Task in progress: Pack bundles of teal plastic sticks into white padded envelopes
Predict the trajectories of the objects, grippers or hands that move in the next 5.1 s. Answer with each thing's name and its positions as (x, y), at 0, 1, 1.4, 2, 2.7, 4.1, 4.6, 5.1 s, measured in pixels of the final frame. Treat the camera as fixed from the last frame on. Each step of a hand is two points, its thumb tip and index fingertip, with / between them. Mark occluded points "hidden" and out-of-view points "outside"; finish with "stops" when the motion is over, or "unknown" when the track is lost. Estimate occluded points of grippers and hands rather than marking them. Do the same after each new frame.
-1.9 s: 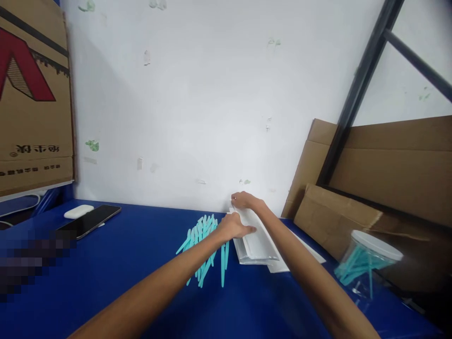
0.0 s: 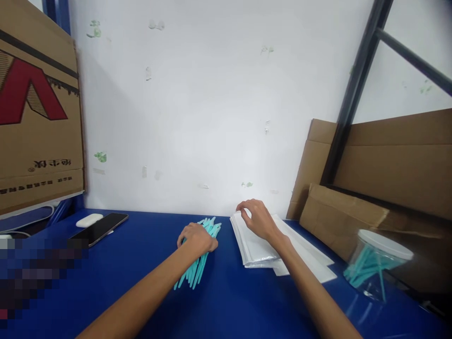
pile of teal plastic sticks: (198, 254) (185, 252) (178, 246) stops
bundle of teal plastic sticks: hidden hidden hidden (163, 237) (186, 203) (205, 213) (211, 220) (207, 217)
left hand: (215, 242)/(200, 231) (188, 241)/(181, 242) unknown
right hand: (244, 210)/(238, 213) (208, 254)/(197, 255) (207, 258)/(198, 259) (208, 254)/(200, 256) (205, 237)/(194, 232) (212, 233)/(191, 248) (214, 229)/(195, 246) (210, 233)/(188, 254)

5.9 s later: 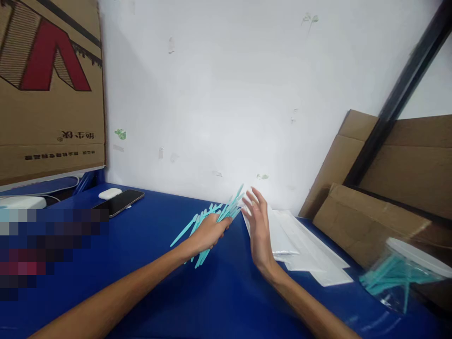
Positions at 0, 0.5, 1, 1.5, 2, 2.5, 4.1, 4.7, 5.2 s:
bundle of teal plastic sticks: (226, 215) (229, 218) (231, 221) (229, 224) (223, 221) (223, 218) (220, 224) (219, 228) (218, 228)
left hand: (234, 217)/(227, 227) (239, 218)/(230, 231) (243, 223)/(234, 233) (244, 225)/(235, 235) (237, 216)/(236, 233) (235, 209)/(232, 224) (229, 215)/(226, 238) (228, 215)/(229, 230) (227, 217)/(228, 237)
right hand: (255, 206)/(255, 190) (241, 207)/(240, 192) (244, 204)/(241, 195) (240, 206)/(235, 198) (247, 203)/(243, 192) (233, 209)/(228, 220) unknown

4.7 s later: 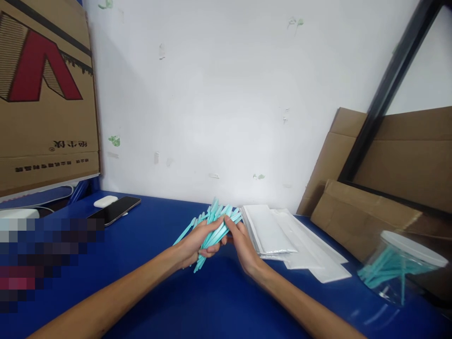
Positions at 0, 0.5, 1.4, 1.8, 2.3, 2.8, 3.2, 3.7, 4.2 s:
left hand: (225, 217)/(226, 232) (224, 220)/(225, 239) (224, 222)/(225, 240) (216, 241)/(222, 245) (218, 235)/(228, 245) (215, 240)/(225, 250) (216, 242)/(227, 247) (213, 237)/(225, 227) unknown
right hand: (226, 217)/(223, 230) (225, 219)/(221, 226) (225, 219)/(220, 224) (219, 223)/(217, 225) (220, 222)/(222, 234) (219, 226)/(218, 236) (219, 225)/(217, 236) (225, 218)/(216, 218) (230, 215)/(224, 221)

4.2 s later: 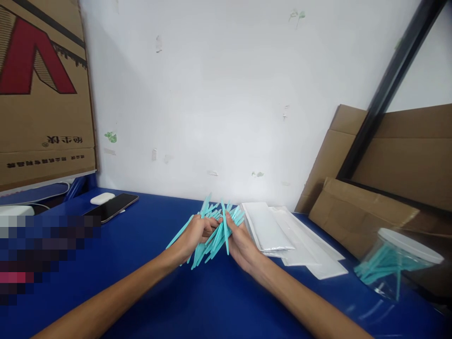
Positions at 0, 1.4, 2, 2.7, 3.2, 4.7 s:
bundle of teal plastic sticks: (221, 230) (227, 227) (230, 226) (228, 228) (228, 228) (228, 221)
right hand: (228, 212)/(222, 218) (232, 210)/(224, 213) (234, 208)/(227, 203) (233, 209)/(226, 200) (232, 207)/(222, 203) (225, 213)/(221, 216)

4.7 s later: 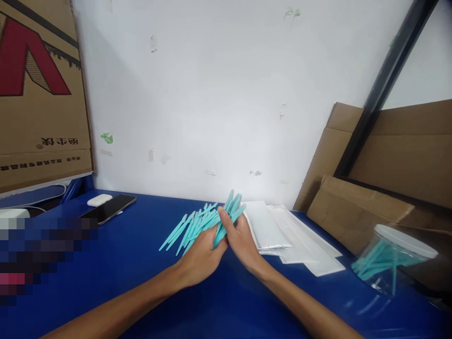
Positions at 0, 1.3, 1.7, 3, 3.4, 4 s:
bundle of teal plastic sticks: (225, 221) (217, 232) (217, 233) (196, 206) (190, 201) (180, 192)
white padded envelope: (292, 235) (292, 235) (292, 237) hidden hidden (205, 207)
left hand: (228, 239)/(230, 243) (219, 236)/(214, 243) (220, 239)/(217, 241) (198, 208)/(200, 206) unknown

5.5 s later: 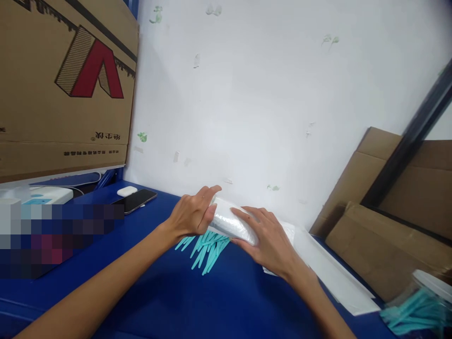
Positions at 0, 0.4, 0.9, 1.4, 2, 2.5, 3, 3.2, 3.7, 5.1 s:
white padded envelope: (239, 226) (240, 222) (246, 213) (229, 261) (226, 276) (223, 280) (226, 284) (242, 278) (244, 260) (239, 243)
left hand: (214, 206)/(220, 191) (221, 219)/(232, 201) (236, 235)/(235, 219) (232, 217)/(228, 229) (228, 210)/(227, 203) (219, 211)/(224, 212) (232, 225)/(235, 226) (234, 233)/(239, 226) (239, 238)/(243, 226) (214, 209)/(214, 207)
right hand: (236, 239)/(232, 210) (232, 231)/(233, 205) (242, 223)/(256, 195) (257, 212)/(264, 193) (261, 209)/(252, 203) (264, 214)/(247, 221) (261, 229)/(254, 229) (272, 222)/(266, 222) (273, 206)/(267, 210) (220, 222)/(233, 223)

